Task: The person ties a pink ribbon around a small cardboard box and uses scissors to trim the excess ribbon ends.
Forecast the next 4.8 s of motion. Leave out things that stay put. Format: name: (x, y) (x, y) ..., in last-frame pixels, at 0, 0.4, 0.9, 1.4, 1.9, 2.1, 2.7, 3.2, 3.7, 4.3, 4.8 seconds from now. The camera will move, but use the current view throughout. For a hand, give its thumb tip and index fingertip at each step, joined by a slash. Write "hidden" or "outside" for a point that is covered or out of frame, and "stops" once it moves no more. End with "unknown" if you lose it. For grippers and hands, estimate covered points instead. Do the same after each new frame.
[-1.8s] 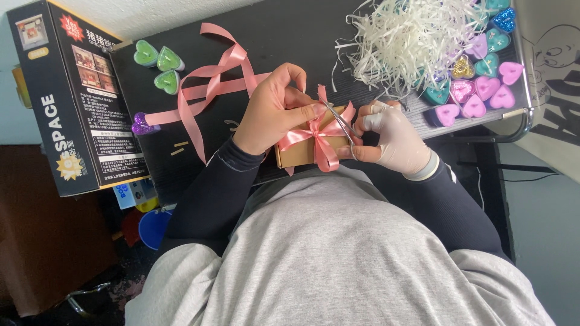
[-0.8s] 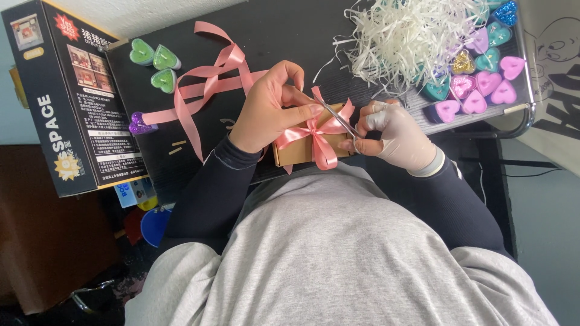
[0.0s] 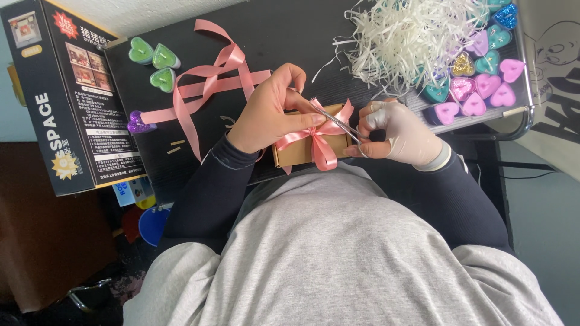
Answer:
small metal scissors: (334, 120) (345, 123) (346, 121) (347, 122) (347, 125) (349, 125) (349, 124) (349, 120) (350, 113) (353, 117) (345, 124)
left hand: (318, 116)/(303, 91) (318, 116)/(296, 94) (320, 115)/(310, 107) (322, 120)/(329, 97) (321, 121)/(326, 96) (324, 123)/(330, 96) (323, 126)/(331, 89) (324, 123)/(324, 69) (324, 123)/(317, 60) (323, 118)/(308, 55) (327, 122)/(304, 53)
right hand: (358, 153)/(373, 143) (365, 152)/(377, 143) (366, 151)/(378, 143) (365, 153)/(375, 144) (366, 153)/(378, 143) (370, 152)/(380, 144) (370, 151)/(379, 144) (368, 150)/(381, 144) (366, 143)/(386, 141) (363, 150)/(383, 144) (354, 159)/(378, 150)

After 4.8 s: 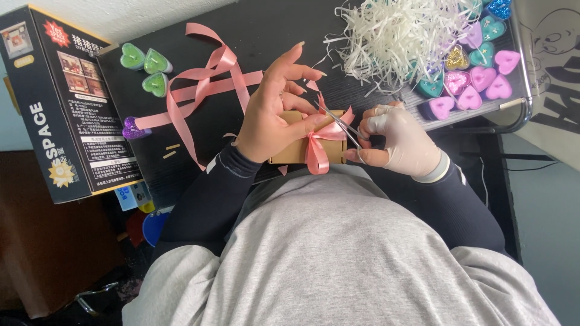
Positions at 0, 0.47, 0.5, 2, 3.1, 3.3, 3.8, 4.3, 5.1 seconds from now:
small metal scissors: (341, 124) (341, 120) (341, 119) (361, 80) (338, 125) (337, 127) stops
left hand: (322, 122)/(297, 54) (324, 122)/(299, 56) (323, 120)/(298, 56) (319, 106)/(290, 44) (315, 111)/(298, 54) (314, 116)/(303, 58) (316, 122)/(307, 57) stops
right hand: (351, 159)/(375, 149) (351, 154)/(373, 145) (352, 154)/(373, 145) (330, 94)/(352, 79) (351, 162)/(369, 151) (348, 163)/(368, 150) (351, 162)/(366, 151) stops

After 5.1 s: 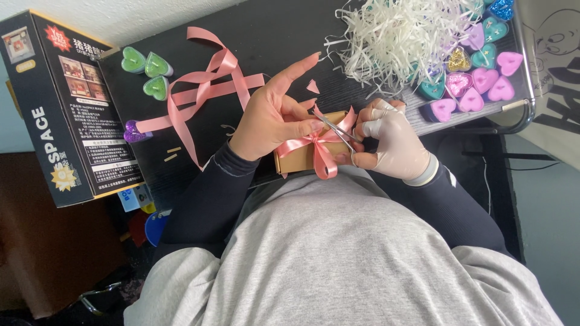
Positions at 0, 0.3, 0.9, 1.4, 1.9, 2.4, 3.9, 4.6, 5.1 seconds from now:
small metal scissors: (335, 129) (335, 129) (336, 130) (337, 130) (344, 135) (356, 142) (342, 138) stops
left hand: (319, 127)/(311, 57) (319, 126)/(312, 57) (317, 127)/(315, 59) (316, 129)/(314, 59) (313, 126)/(298, 90) (312, 124)/(291, 95) (316, 134)/(300, 103) stops
right hand: (348, 164)/(364, 149) (354, 161)/(362, 147) (357, 156)/(366, 148) (353, 155)/(367, 147) (356, 162)/(378, 151) (366, 174)/(387, 160) (358, 172)/(378, 156) (354, 170)/(375, 153) (353, 168)/(370, 153)

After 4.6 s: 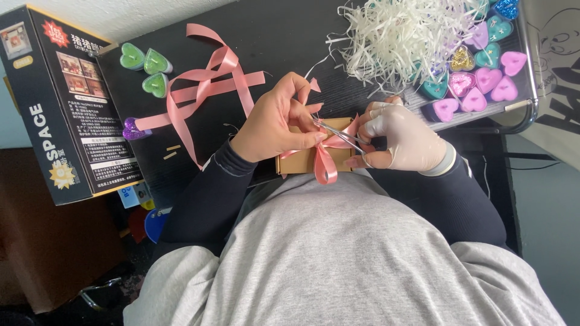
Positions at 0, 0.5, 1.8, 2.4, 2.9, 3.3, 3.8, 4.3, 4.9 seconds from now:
small metal scissors: (341, 136) (341, 135) (361, 110) (398, 79) (347, 130) (346, 133) (343, 133) (342, 131) (376, 125)
left hand: (321, 136)/(306, 101) (319, 136)/(305, 103) (324, 133)/(304, 106) (325, 131)/(307, 108) (324, 122)/(299, 103) (326, 126)/(305, 104) (326, 130)/(307, 107) (326, 131)/(308, 108) (323, 120)/(298, 99)
right hand: (355, 169)/(377, 153) (354, 167)/(371, 152) (333, 131)/(361, 102) (352, 99)/(373, 84) (351, 163)/(371, 155) (353, 167)/(370, 158) (348, 166)/(368, 158) (354, 161)/(364, 153) (354, 142)/(371, 139)

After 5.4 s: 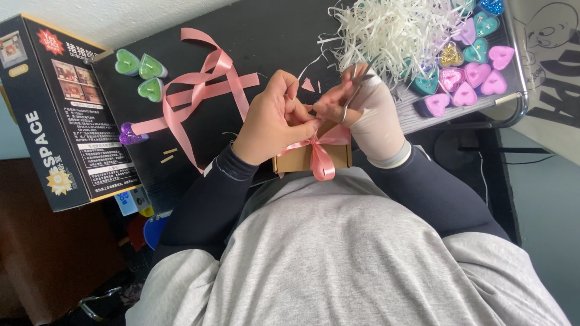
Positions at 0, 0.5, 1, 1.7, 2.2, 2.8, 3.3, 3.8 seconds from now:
small cardboard gift box with pink bow: (313, 144) (312, 143) (308, 139) (299, 143) (285, 145) (283, 142) (288, 141) (289, 141)
small metal scissors: (354, 89) (380, 117) (357, 133) (395, 95) (350, 122) (333, 119) (358, 113) (332, 97)
left hand: (317, 122)/(293, 100) (314, 109)/(298, 89) (268, 79)/(245, 55) (322, 180)/(280, 111) (277, 179)/(282, 101) (303, 185)/(242, 135) (285, 167)/(248, 108) (273, 134)/(256, 128)
right hand: (323, 107)/(347, 84) (340, 142)/(358, 113) (319, 158)/(354, 122) (335, 134)/(352, 103) (326, 141)/(347, 119) (307, 138)/(330, 114) (323, 133)/(355, 106) (306, 117)/(327, 93)

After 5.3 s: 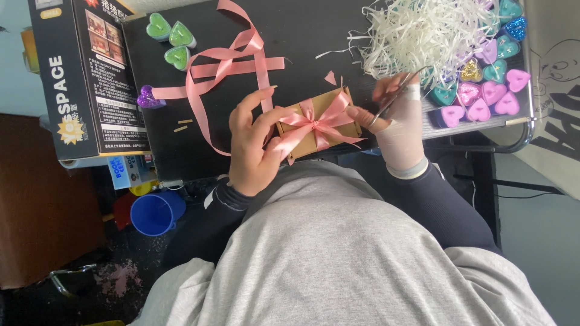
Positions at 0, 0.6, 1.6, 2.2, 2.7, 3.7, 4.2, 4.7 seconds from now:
small cardboard gift box with pink bow: (317, 123) (318, 123) (318, 117) outside outside stops
small metal scissors: (395, 96) (367, 112) (404, 104) (388, 123) (371, 116) (327, 148) (331, 154) (179, 138)
left hand: (280, 131)/(285, 112) (311, 141)/(322, 129) (304, 147)/(305, 90) (282, 25)/outside (353, 97)/(352, 81) (331, 163)/(328, 168) (334, 170)/(332, 175) (186, 141)/(183, 132)
right hand: (349, 113)/(388, 91) (326, 135)/(364, 96) (368, 126)/(375, 101) (347, 142)/(366, 77) (342, 135)/(346, 134) (325, 192)/(321, 177) (328, 185)/(328, 187) (356, 127)/(361, 117)

